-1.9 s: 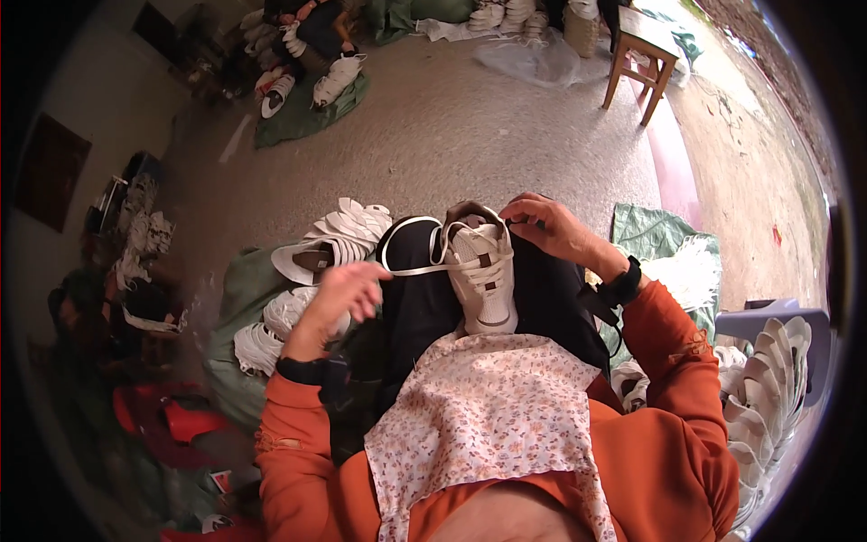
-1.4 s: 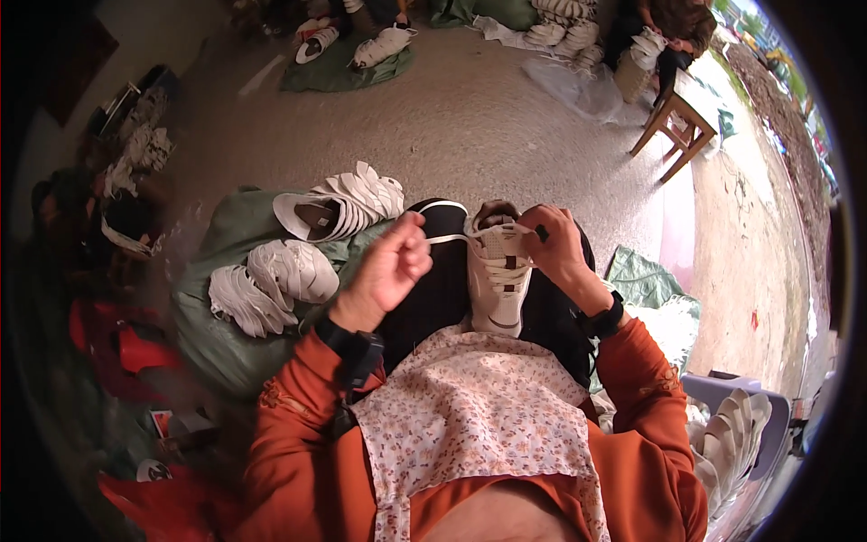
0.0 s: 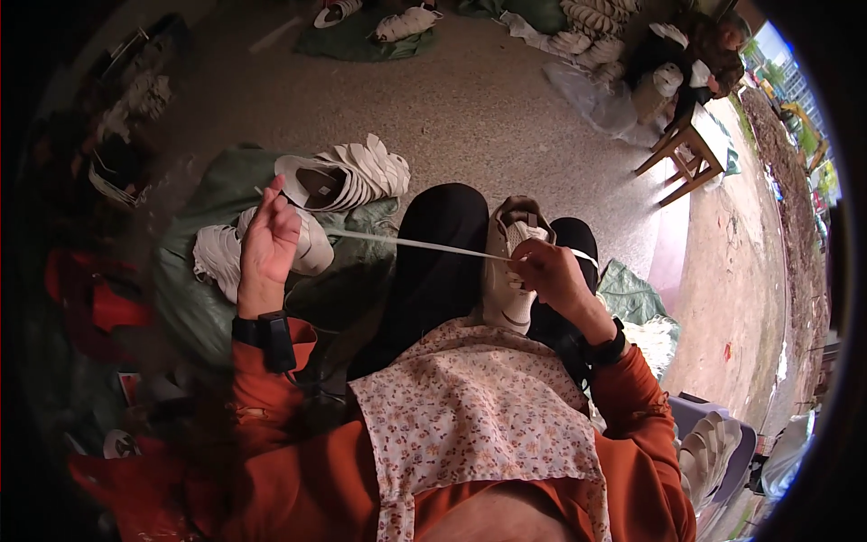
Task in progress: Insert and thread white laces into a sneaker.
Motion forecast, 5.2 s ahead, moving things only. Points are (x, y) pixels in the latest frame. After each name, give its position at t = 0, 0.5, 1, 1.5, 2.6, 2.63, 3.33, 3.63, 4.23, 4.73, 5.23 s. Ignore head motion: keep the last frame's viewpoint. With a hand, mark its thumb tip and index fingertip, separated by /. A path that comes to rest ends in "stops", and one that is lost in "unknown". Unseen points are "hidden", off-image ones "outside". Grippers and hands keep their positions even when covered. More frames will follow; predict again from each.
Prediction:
white shoelace: (447, 248) (505, 265) (510, 266) (507, 266) (538, 240) (538, 239) (550, 246) (557, 278) (524, 243) (524, 242) (517, 242)
left hand: (263, 185)/(279, 178) (485, 246)/(490, 246) (495, 252)/(485, 257) (492, 262)/(510, 239) (510, 264)/(495, 256) (512, 264)/(494, 257) (551, 208)/(556, 202) (551, 264)/(549, 250) (469, 213)/(454, 204) (397, 190)/(411, 185) (382, 229)/(378, 247)
right hand: (515, 263)/(516, 261) (518, 273)/(514, 262) (519, 277)/(513, 263) (542, 243)/(538, 237) (627, 186)/(621, 183) (636, 191)/(631, 187) (684, 245)/(677, 231) (705, 323)/(689, 326) (649, 227)/(641, 221) (641, 233)/(633, 232) (622, 229)/(617, 224)

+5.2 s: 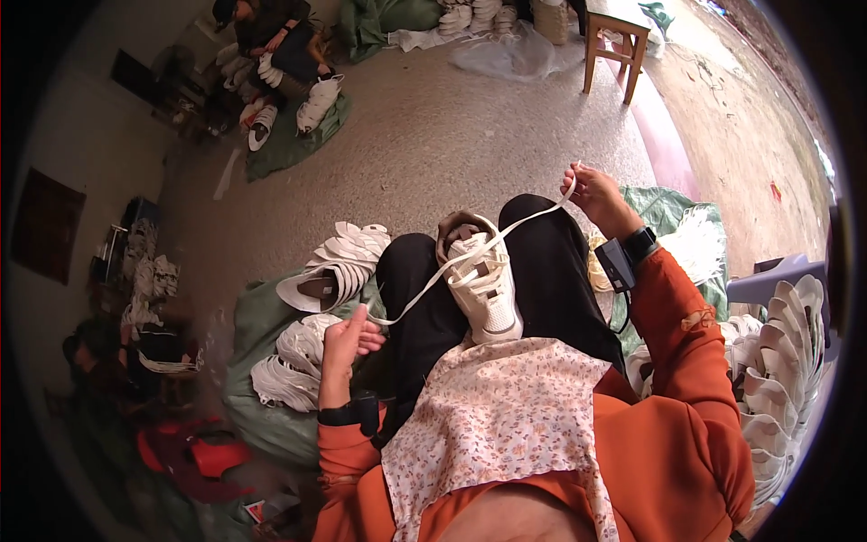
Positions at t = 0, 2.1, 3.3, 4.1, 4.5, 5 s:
white shoelace: (480, 251) (488, 259) (470, 255) (462, 258) (444, 262) (435, 269)
left hand: (363, 309)/(371, 322) (486, 246)/(488, 240) (390, 257)/(383, 257) (412, 278)/(430, 269) (338, 278)/(360, 272) (258, 303)/(269, 289)
right hand: (577, 167)/(571, 165) (511, 241)/(509, 241) (525, 231)/(513, 226) (502, 225)/(491, 221) (482, 244)/(472, 238) (463, 250)/(466, 244)

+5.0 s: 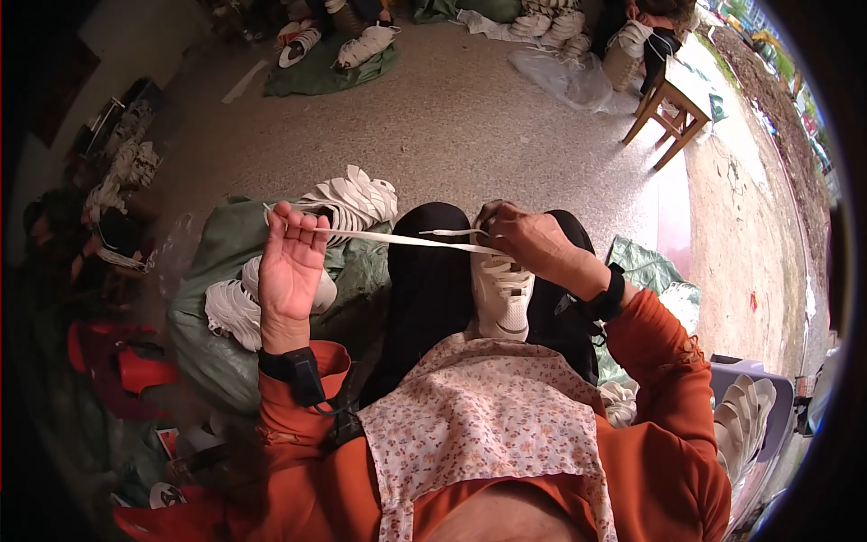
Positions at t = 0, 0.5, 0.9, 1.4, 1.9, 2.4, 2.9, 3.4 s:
white shoelace: (474, 248) (506, 256) (511, 259) (511, 263) (507, 267) (509, 253) (520, 252) (512, 258)
left hand: (266, 215)/(285, 203) (409, 237)/(411, 236) (467, 260)/(463, 259) (481, 248)/(477, 248) (477, 252)/(471, 253) (468, 272)/(460, 264) (483, 265)/(476, 262) (483, 277)/(482, 261)
right hand: (497, 239)/(499, 235) (625, 198)/(617, 185) (561, 229)/(556, 223) (501, 242)/(497, 238) (495, 250)/(494, 245) (542, 217)/(541, 217) (589, 220)/(591, 215) (544, 274)/(532, 260)

